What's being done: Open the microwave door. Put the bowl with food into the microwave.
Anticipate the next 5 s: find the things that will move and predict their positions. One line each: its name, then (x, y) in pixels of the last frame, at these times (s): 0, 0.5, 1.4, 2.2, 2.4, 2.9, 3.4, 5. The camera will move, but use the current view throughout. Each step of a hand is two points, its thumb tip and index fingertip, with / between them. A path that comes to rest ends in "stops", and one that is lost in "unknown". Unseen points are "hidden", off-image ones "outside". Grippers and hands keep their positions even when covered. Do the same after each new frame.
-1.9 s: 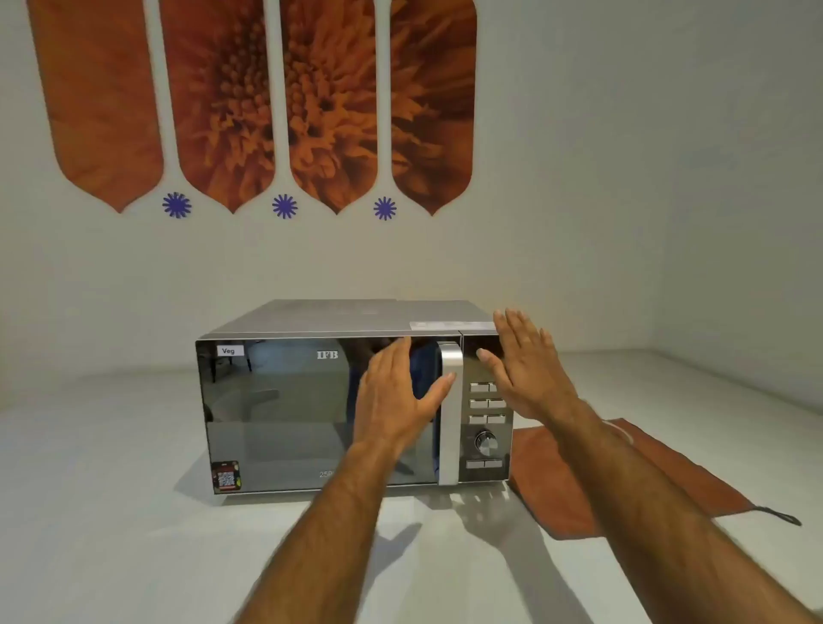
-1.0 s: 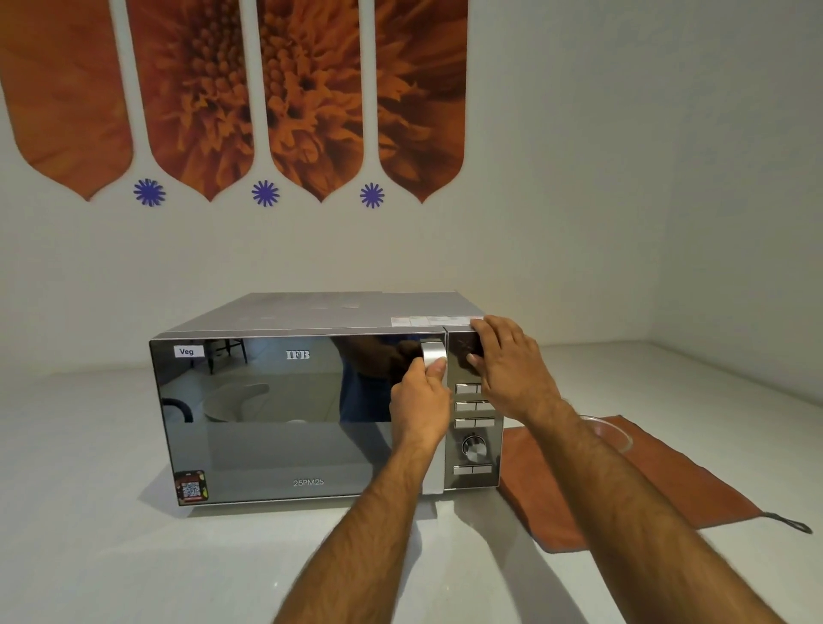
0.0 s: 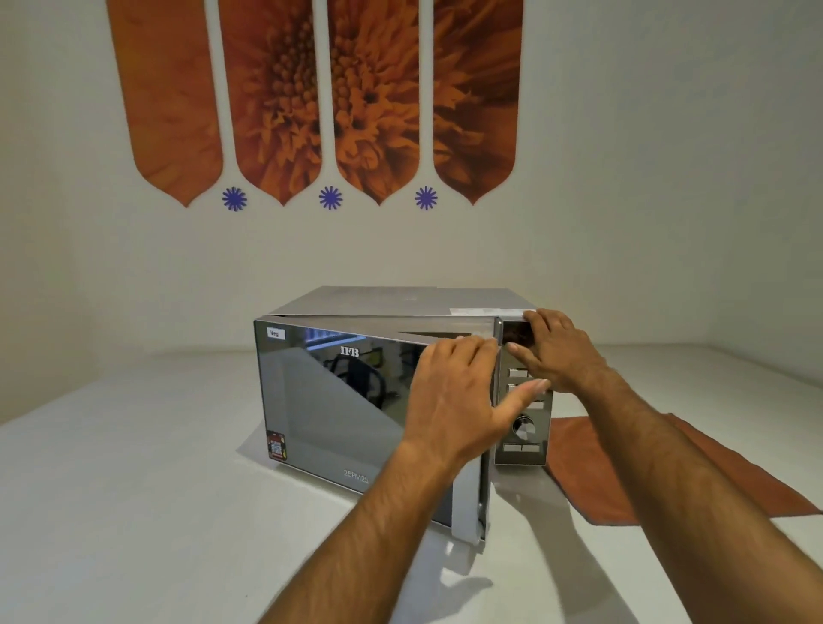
microwave door: (360, 422) (322, 467) (170, 484) (187, 453) stops
glass bowl with food: (654, 420) (654, 420) (654, 420) (654, 420) (654, 420) (654, 420) (654, 420) (635, 445)
left hand: (541, 376)/(494, 349) (463, 370)/(384, 419) (266, 460)/(178, 361) (319, 413)/(247, 322) (382, 400)/(322, 318) (547, 416)/(504, 342) (633, 407)/(584, 380) (589, 398)/(600, 413)
right hand: (510, 343)/(528, 312) (507, 346)/(528, 314) (503, 346)/(528, 317) (509, 346)/(535, 312) (526, 344)/(555, 307) (591, 374)/(628, 337) (682, 403)/(716, 400) (697, 410)/(659, 428)

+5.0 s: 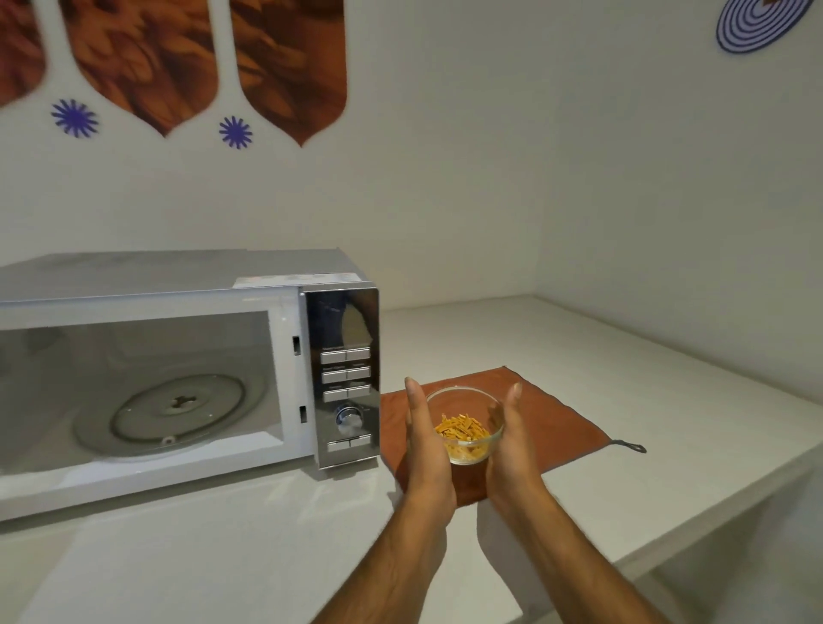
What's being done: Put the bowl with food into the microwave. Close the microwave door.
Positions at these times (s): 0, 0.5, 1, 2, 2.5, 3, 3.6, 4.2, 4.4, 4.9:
glass bowl with food: (460, 428) (348, 486) (218, 477) (180, 385) (181, 387) (156, 395) stops
left hand: (409, 383)/(429, 391) (260, 447)/(314, 429) (151, 441)/(184, 435) (129, 349)/(144, 365) (125, 343)/(140, 359) (79, 352)/(100, 378) (6, 431)/(47, 426) outside outside unknown
right hand: (519, 380)/(489, 395) (402, 435)/(389, 437) (250, 421)/(269, 425) (203, 329)/(218, 351) (203, 330)/(219, 349) (207, 344)/(224, 366) (144, 407)/(200, 395) (33, 404)/(122, 372) outside unknown

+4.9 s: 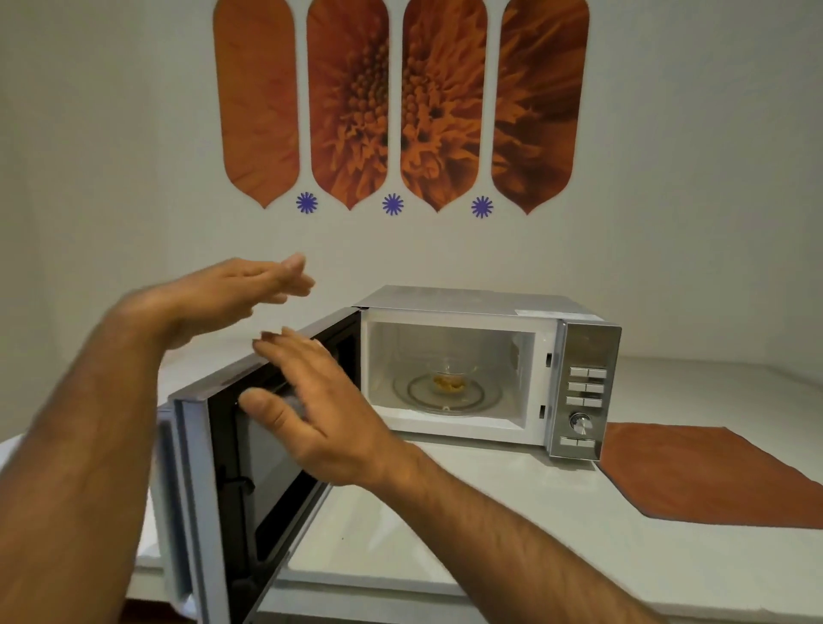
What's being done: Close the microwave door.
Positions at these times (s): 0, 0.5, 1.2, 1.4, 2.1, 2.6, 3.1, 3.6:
microwave door: (276, 457) (297, 454) (416, 432) (425, 416) (435, 389) (436, 384) (440, 380) (447, 377)
left hand: (305, 257)/(318, 285) (274, 295)/(307, 341) (428, 349)/(439, 336) (433, 351)/(463, 330) (477, 360)/(483, 313) (481, 355)/(484, 309) (481, 353)/(483, 308) (506, 361)/(484, 310)
right hand: (248, 388)/(259, 336) (253, 411)/(254, 365) (524, 316)/(481, 358) (539, 311)/(516, 354) (511, 351)/(545, 316) (509, 352)/(544, 311) (507, 351)/(541, 312) (544, 331)/(557, 303)

